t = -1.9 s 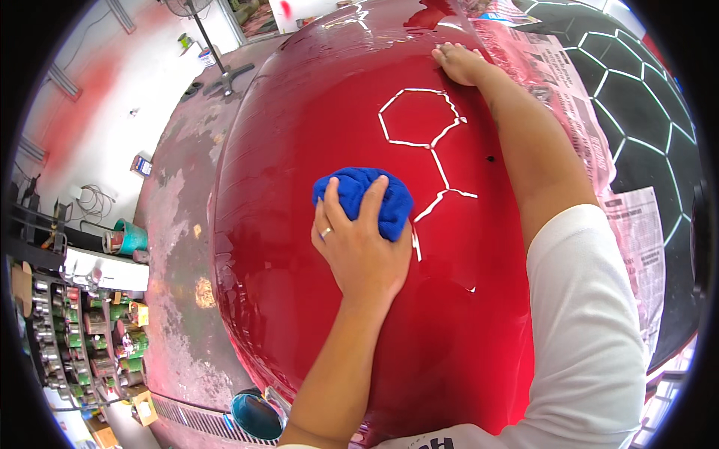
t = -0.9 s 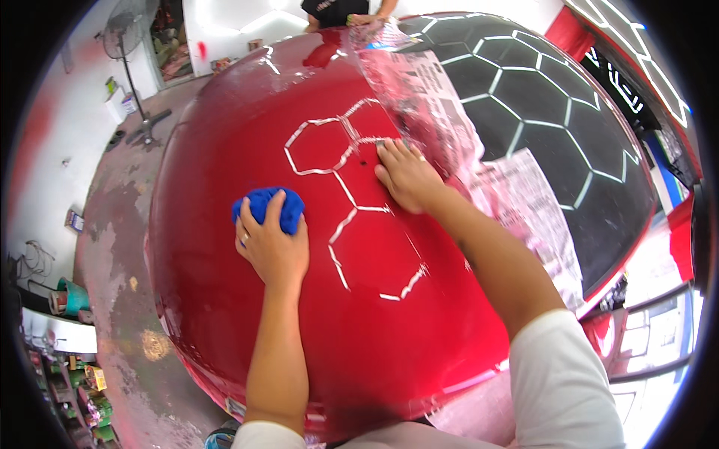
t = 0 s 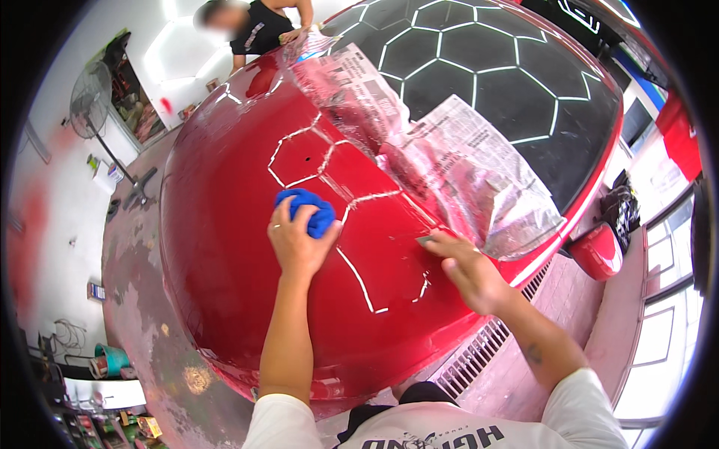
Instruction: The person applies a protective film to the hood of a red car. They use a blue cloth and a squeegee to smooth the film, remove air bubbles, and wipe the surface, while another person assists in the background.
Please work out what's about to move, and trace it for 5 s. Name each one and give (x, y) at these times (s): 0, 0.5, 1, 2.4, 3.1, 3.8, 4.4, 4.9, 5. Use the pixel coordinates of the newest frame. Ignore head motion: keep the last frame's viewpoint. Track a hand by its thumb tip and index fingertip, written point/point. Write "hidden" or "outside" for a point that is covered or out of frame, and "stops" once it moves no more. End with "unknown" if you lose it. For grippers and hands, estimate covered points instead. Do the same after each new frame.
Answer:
blue cloth: (307, 211) (487, 258) (261, 223) (255, 237) (246, 243) (252, 239) (258, 235) (335, 167) (384, 199)
flat gray squeegee pad: (429, 241) (550, 293) (477, 278) (375, 180) (391, 206) (371, 178) (342, 141) hidden hidden
left hand: (334, 224)/(313, 210) (487, 278)/(487, 265) (278, 225)/(262, 219) (272, 237)/(256, 240) (265, 242)/(250, 246) (270, 241)/(254, 239) (275, 239)/(255, 227) (361, 184)/(347, 168) (402, 218)/(394, 200)
right hand: (449, 259)/(434, 239) (546, 301)/(554, 298) (490, 291)/(481, 266) (380, 202)/(383, 177) (401, 223)/(399, 194) (377, 190)/(369, 173) (342, 161)/(341, 145) (524, 317)/(521, 289) (538, 326)/(537, 302)

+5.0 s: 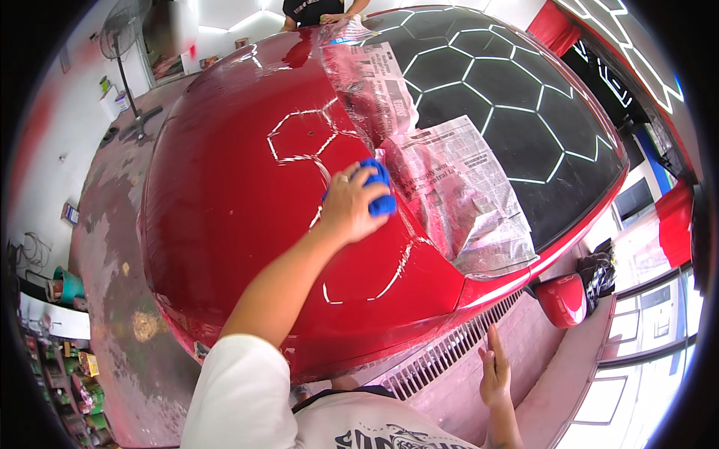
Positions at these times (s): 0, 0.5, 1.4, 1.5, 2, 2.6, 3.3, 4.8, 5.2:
blue cloth: (373, 187) (369, 200) (228, 175) (229, 178) (235, 172) (230, 175) (227, 170) (231, 173) (238, 172)
flat gray squeegee pad: hidden hidden (323, 104) (314, 87) (328, 126) (318, 146) (349, 219) (364, 182) (380, 231)
left hand: (385, 211)/(383, 191) (380, 218)/(370, 203) (245, 176)/(231, 176) (245, 178)/(230, 178) (250, 173)/(234, 172) (249, 174)/(233, 171) (245, 170)/(230, 166) (250, 174)/(236, 171) (257, 176)/(242, 171)
right hand: (490, 349)/(494, 327) (425, 254)/(426, 224) (321, 118)/(324, 105) (311, 93)/(315, 88) (326, 145)/(326, 128) (321, 167)/(319, 146) (355, 250)/(346, 221) (368, 213)/(362, 186) (302, 80)/(307, 78)

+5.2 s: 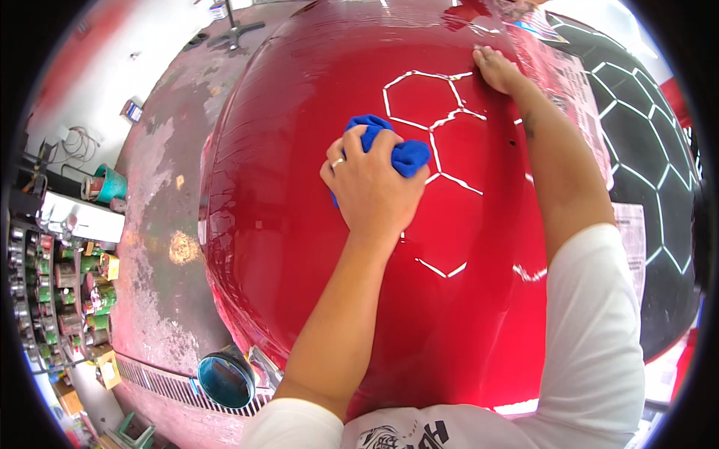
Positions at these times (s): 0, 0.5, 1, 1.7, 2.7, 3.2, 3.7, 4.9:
blue cloth: (385, 146) (382, 136) (377, 146) (381, 138) (374, 135) (517, 303) (529, 378) (325, 253)
flat gray squeegee pad: (534, 296) (518, 375) (444, 46) (517, 363) (511, 343) (494, 397) (481, 427) (462, 385)
left hand: (413, 163)/(393, 147) (412, 149)/(391, 135) (407, 163)/(387, 143) (408, 152)/(387, 136) (402, 144)/(377, 111) (517, 324)/(525, 309) (520, 396)/(533, 384) (335, 268)/(328, 260)
right hand: (474, 50)/(475, 50) (497, 409)/(506, 377) (439, 51)/(439, 43) (496, 401)/(505, 367) (490, 378)/(500, 344) outside (486, 433)/(484, 419) (437, 377)/(469, 371)

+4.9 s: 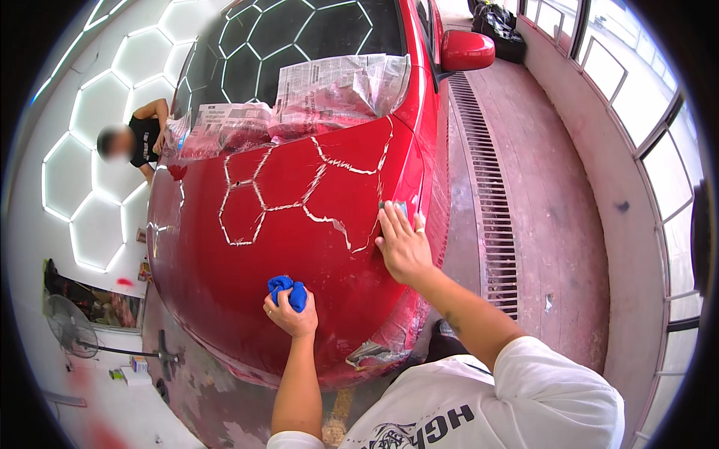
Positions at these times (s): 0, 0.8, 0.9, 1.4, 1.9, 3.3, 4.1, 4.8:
blue cloth: (288, 292) (324, 227) (321, 230) (327, 226) (338, 224) (286, 289) (270, 304) (210, 282)
flat gray squeegee pad: (394, 212) (412, 172) (406, 190) (398, 141) (468, 241) (386, 303) (263, 383) (236, 337)
left hand: (301, 289)/(290, 291) (342, 232)/(327, 219) (340, 234)/(324, 221) (346, 232)/(329, 212) (369, 234)/(342, 212) (316, 290)/(285, 280) (273, 389)/(273, 392) (248, 341)/(231, 333)
right hand: (379, 232)/(385, 207) (401, 187)/(418, 169) (401, 208)/(415, 184) (406, 161)/(404, 133) (478, 241)/(468, 230) (392, 300)/(382, 275) (273, 302)/(249, 277) (206, 285)/(205, 275)

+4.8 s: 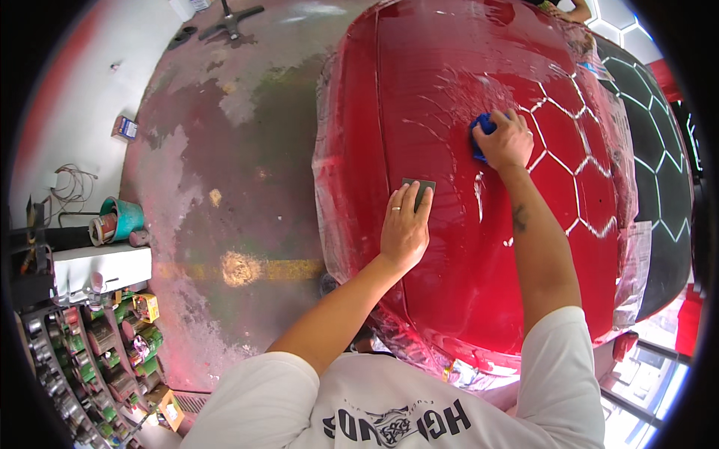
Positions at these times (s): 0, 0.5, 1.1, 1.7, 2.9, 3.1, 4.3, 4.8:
blue cloth: (484, 135) (503, 268) (504, 309) (504, 310) (502, 310) (504, 307) (504, 316) (504, 315)
flat gray squeegee pad: (419, 193) (419, 248) (402, 109) (423, 142) (418, 219) (397, 101) (406, 171) (419, 154)
left hand: (419, 214)/(428, 188) (446, 284)/(426, 245) (435, 135)/(403, 104) (454, 178)/(428, 138) (442, 249)/(419, 206) (429, 121)/(394, 95) (433, 209)/(408, 164) (439, 196)/(420, 151)
right hand: (478, 127)/(491, 124) (497, 268)/(508, 266) (496, 311)/(506, 308) (495, 313)/(506, 309) (492, 314)/(505, 310) (495, 311)/(507, 305) (494, 320)/(509, 312) (492, 321)/(509, 310)

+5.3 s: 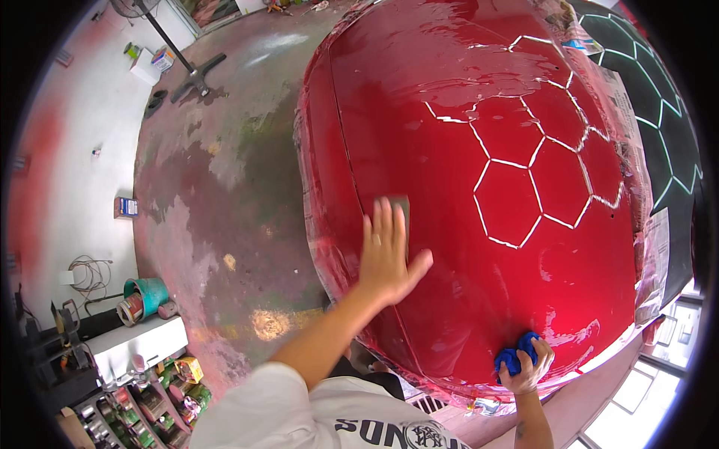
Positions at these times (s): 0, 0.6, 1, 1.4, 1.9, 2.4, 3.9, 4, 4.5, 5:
blue cloth: (517, 354) (518, 348) (517, 352) (516, 352) (485, 297) (556, 364) stops
flat gray squeegee pad: (394, 212) (337, 105) (382, 160) (407, 272) (411, 292) (407, 227) (406, 301) (403, 295) (428, 351) (427, 346)
left hand: (424, 245)/(390, 202) (374, 112)/(335, 96) (417, 200)/(378, 154) (440, 311)/(409, 271) (445, 313)/(418, 284) (450, 248)/(407, 212) (453, 324)/(416, 301) (450, 318)/(411, 295) (464, 365)/(431, 345) (461, 359)/(429, 336)
right hand: (506, 362)/(521, 351) (508, 355)/(523, 344) (506, 359)/(520, 349) (509, 358)/(515, 344) (478, 295)/(487, 286) (552, 362)/(558, 360) (552, 359)/(560, 355) stops

